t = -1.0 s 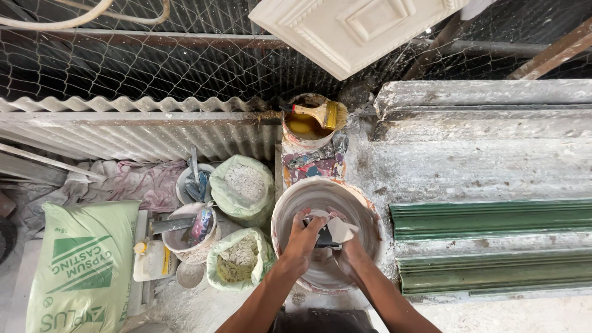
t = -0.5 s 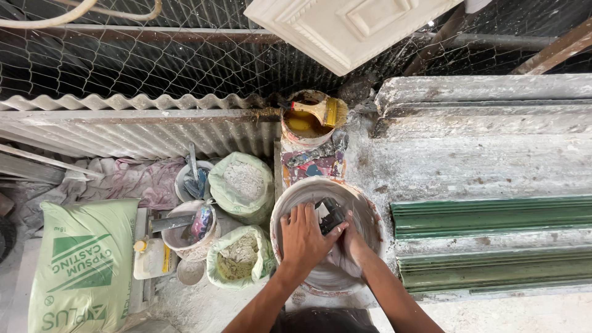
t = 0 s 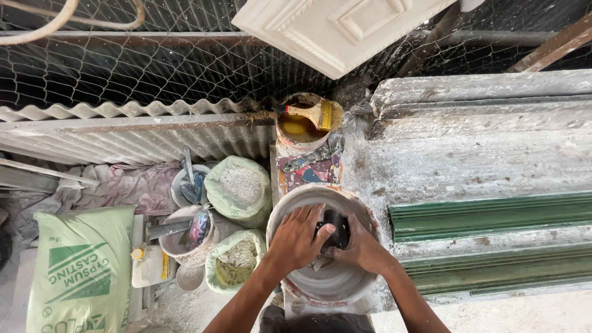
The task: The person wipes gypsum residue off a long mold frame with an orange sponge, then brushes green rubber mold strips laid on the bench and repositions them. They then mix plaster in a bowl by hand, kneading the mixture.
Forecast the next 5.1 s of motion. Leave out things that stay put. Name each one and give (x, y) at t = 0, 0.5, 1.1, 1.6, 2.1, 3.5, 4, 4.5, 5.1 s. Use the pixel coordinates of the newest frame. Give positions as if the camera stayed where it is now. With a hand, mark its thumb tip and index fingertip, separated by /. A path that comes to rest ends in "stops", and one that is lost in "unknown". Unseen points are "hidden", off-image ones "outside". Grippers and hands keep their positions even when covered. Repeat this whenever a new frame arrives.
plaster-coated orange bucket: (324, 244) (324, 244) (324, 244) (324, 244) (324, 244) (356, 235) (373, 261) (355, 246) (346, 233)
small black plastic container: (333, 228) (320, 226) (321, 211) (315, 209) (326, 228) (257, 219) (320, 175) (316, 168) (316, 168)
left hand: (333, 228)/(321, 203) (321, 169)/(325, 160) (318, 171)/(320, 160) (319, 234)/(307, 218) (300, 197)/(305, 192) (239, 212)/(248, 206) (295, 157)/(314, 165) (304, 199)/(311, 195) (303, 232)/(303, 213)
right hand: (332, 251)/(345, 210) (314, 262)/(325, 219) (324, 243)/(339, 213) (331, 230)/(336, 195) (351, 203)/(330, 215) (400, 242)/(399, 231) (419, 270)/(417, 253) (408, 241)/(400, 237) (384, 218)/(360, 212)

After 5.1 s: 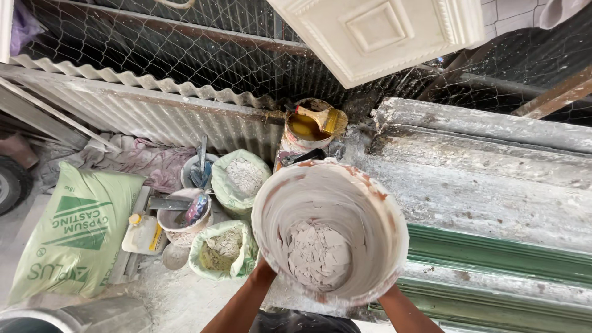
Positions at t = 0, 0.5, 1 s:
plaster-coated orange bucket: (328, 233) (314, 225) (319, 228)
left hand: (289, 224)/(294, 209) (252, 210)/(271, 200) (304, 224)/(290, 199)
right hand: (369, 230)/(348, 221) (373, 200)/(349, 197) (338, 196)/(347, 184)

